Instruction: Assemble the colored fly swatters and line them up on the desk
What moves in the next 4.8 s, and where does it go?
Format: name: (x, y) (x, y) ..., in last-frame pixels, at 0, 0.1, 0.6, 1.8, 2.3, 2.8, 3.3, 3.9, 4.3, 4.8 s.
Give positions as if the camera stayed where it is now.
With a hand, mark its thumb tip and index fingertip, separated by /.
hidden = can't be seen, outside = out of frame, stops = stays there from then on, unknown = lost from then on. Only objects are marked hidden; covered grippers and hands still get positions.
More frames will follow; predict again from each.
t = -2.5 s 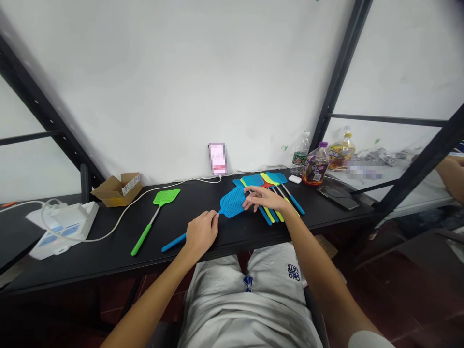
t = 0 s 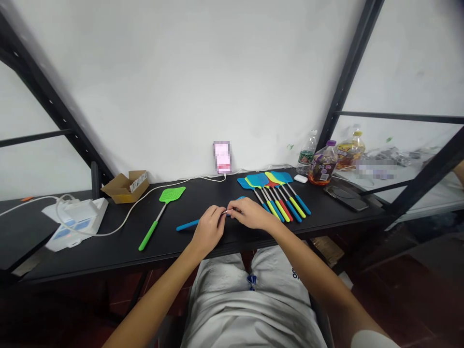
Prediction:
blue fly swatter head: (241, 199) (241, 199) (241, 199) (241, 199) (241, 199) (241, 199) (241, 199) (241, 199) (235, 215) (234, 224)
blue swatter handle grip: (189, 225) (192, 224) (218, 221) (217, 214) (217, 214) (219, 214) (219, 213) (217, 213) (207, 209) (208, 212)
metal rod of the blue swatter: (220, 215) (226, 214) (248, 202) (250, 203) (250, 205) (262, 195) (249, 200) (240, 195) (214, 188) (220, 190)
left hand: (226, 215)/(228, 213) (227, 216)/(229, 214) (228, 217)/(229, 215) (224, 214)/(226, 210) (225, 214)/(226, 212) (224, 213)/(227, 210) (225, 214)/(227, 211) (222, 213)/(225, 205) (211, 207)/(210, 201) (215, 207)/(216, 207)
right hand: (229, 213)/(232, 217) (232, 212)/(237, 219) (263, 190)/(269, 203) (260, 204)/(280, 206) (257, 205)/(282, 208) (271, 186)/(278, 202) (262, 192)/(268, 206) (246, 210)/(247, 195) (245, 254)/(239, 223) (247, 225)/(245, 227)

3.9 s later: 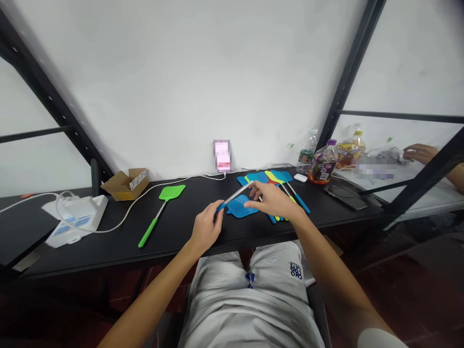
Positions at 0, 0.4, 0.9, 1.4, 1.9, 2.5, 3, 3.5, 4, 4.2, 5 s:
blue fly swatter head: (241, 207) (235, 212) (231, 220) (267, 200) (271, 202) (279, 207) (280, 207) (274, 206) (271, 206) (272, 196) (273, 165)
blue swatter handle grip: (216, 211) (206, 207) (207, 209) (210, 212) (212, 212) (210, 214) (210, 215) (209, 215) (207, 215) (207, 214) (221, 215)
metal rod of the blue swatter: (239, 192) (213, 185) (219, 188) (234, 198) (237, 202) (241, 209) (242, 210) (239, 210) (237, 209) (235, 206) (242, 194)
left hand: (221, 211)/(224, 203) (210, 205)/(209, 198) (214, 204)/(215, 205) (221, 209)/(225, 205) (222, 211)/(228, 208) (224, 214)/(229, 213) (224, 214)/(230, 215) (224, 215)/(230, 216) (222, 214)/(227, 214) (221, 213)/(225, 211) (226, 215)/(228, 212)
right hand: (245, 208)/(247, 193) (244, 251)/(238, 221) (246, 222)/(244, 224) (272, 189)/(264, 183) (272, 191)/(267, 187) (269, 191)/(266, 191) (265, 190)/(265, 192) (259, 188)/(262, 192) (258, 184)/(261, 188) (282, 162)/(274, 176) (235, 197)/(236, 202)

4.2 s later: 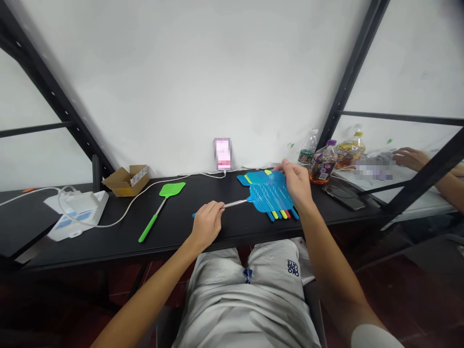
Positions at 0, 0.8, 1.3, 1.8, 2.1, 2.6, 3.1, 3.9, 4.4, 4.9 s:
blue fly swatter head: (271, 194) (273, 163) (265, 165) (285, 134) (290, 145) (279, 170) (277, 174) stops
blue swatter handle grip: (207, 211) (220, 212) (220, 210) (257, 197) (299, 197) (301, 202) (301, 202) hidden hidden hidden
metal rod of the blue swatter: (235, 203) (242, 192) (237, 194) (269, 170) (293, 172) (289, 183) (288, 185) hidden hidden hidden
green fly swatter head: (172, 189) (172, 189) (172, 189) (172, 189) (172, 189) (172, 189) (172, 189) (172, 189) (172, 189) (188, 189)
metal rod of the green swatter: (161, 206) (161, 206) (161, 206) (161, 206) (161, 206) (161, 206) (161, 206) (161, 206) (167, 205) (172, 204)
left hand: (221, 210)/(225, 208) (226, 212)/(228, 209) (224, 211)/(227, 210) (223, 210)/(226, 206) (224, 211)/(226, 207) (225, 211)/(227, 209) (225, 211)/(227, 210) (225, 211)/(227, 210) (180, 204)/(173, 201) (164, 213)/(160, 214)
right hand: (282, 160)/(274, 174) (235, 194)/(235, 199) (227, 204)/(227, 201) (260, 174)/(262, 178) (289, 174)/(289, 179) (287, 185)/(291, 186) (283, 189)/(286, 187) (287, 193)/(287, 188) (286, 182)/(289, 184) (278, 188)/(288, 195)

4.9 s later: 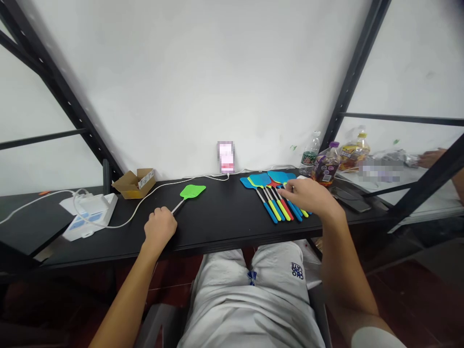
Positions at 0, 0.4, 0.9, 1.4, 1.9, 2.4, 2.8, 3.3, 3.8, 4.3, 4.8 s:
green fly swatter head: (193, 191) (223, 186) (252, 193) (248, 197) (246, 199) (246, 203) (245, 200) (245, 201) (240, 208) stops
green swatter handle grip: (158, 224) (173, 223) (199, 220) (199, 224) (190, 223) (188, 225) (187, 227) (185, 230) (198, 221) (216, 218) (219, 217)
metal rod of the green swatter: (178, 206) (198, 203) (225, 207) (222, 211) (221, 211) (216, 215) (217, 214) (216, 216) (228, 213) (237, 208) (246, 205)
left hand: (170, 214)/(166, 215) (189, 213)/(188, 212) (213, 216)/(215, 217) (211, 217)/(211, 223) (222, 212)/(223, 210) (225, 212)/(225, 216) (225, 211)/(221, 218) (226, 211)/(217, 221) (228, 215)/(234, 212) (227, 214)/(230, 212) (228, 215)/(230, 213)
right hand: (280, 190)/(290, 197) (271, 203)/(283, 205) (268, 175)/(265, 196) (260, 179)/(256, 193) (250, 185)/(248, 192) (254, 209)/(250, 190) (254, 202)/(261, 203) (261, 203)/(247, 194) (239, 215)/(237, 206) (246, 202)/(252, 209) (256, 197)/(265, 207)

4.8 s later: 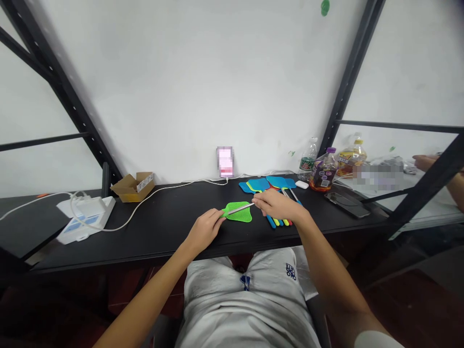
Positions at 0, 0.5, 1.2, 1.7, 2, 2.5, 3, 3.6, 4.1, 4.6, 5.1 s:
metal rod of the green swatter: (242, 208) (250, 202) (262, 201) (256, 197) (252, 198) (251, 198) (250, 196) (246, 198) (245, 199) (243, 201) (239, 204)
left hand: (225, 219)/(227, 217) (222, 218)/(224, 216) (218, 216)/(218, 216) (217, 217)/(219, 219) (216, 216)/(218, 219) (216, 216)/(220, 218) (214, 215)/(218, 217) (214, 215)/(218, 216) (216, 216)/(218, 216) stops
right hand: (253, 201)/(262, 211) (266, 193)/(276, 202) (279, 185)/(289, 195) (275, 181)/(285, 191) (271, 182)/(279, 191) (269, 181)/(278, 190) (269, 181)/(279, 190) (262, 185)/(271, 195) (258, 188)/(267, 198) (254, 191)/(263, 201) (247, 196)/(256, 205)

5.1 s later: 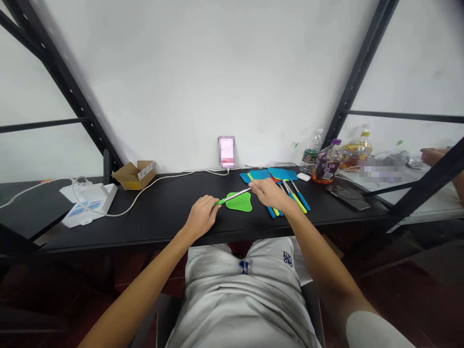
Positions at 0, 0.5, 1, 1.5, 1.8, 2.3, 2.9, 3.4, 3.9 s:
green fly swatter head: (239, 202) (235, 201) (235, 214) (265, 208) (277, 204) (269, 200) (270, 200) (269, 199) (263, 199)
green swatter handle grip: (218, 203) (205, 203) (204, 203) (205, 204) (209, 207) (207, 210) (207, 210) (204, 211) (202, 213)
metal rod of the green swatter: (240, 192) (227, 190) (221, 187) (225, 190) (233, 196) (236, 202) (236, 203) stops
left hand: (219, 205)/(220, 205) (215, 201)/(214, 203) (211, 199)/(209, 205) (214, 202)/(217, 199) (220, 206)/(222, 202) (222, 210)/(223, 207) (222, 210)/(223, 207) (222, 210)/(222, 212) (222, 209)/(221, 212)
right hand: (248, 184)/(257, 194) (238, 229)/(237, 198) (247, 232)/(242, 227) (281, 207)/(274, 206) (288, 194)/(279, 190) (278, 188)/(268, 185) (279, 186)/(269, 184) (274, 186)/(266, 187) (265, 184)/(260, 184)

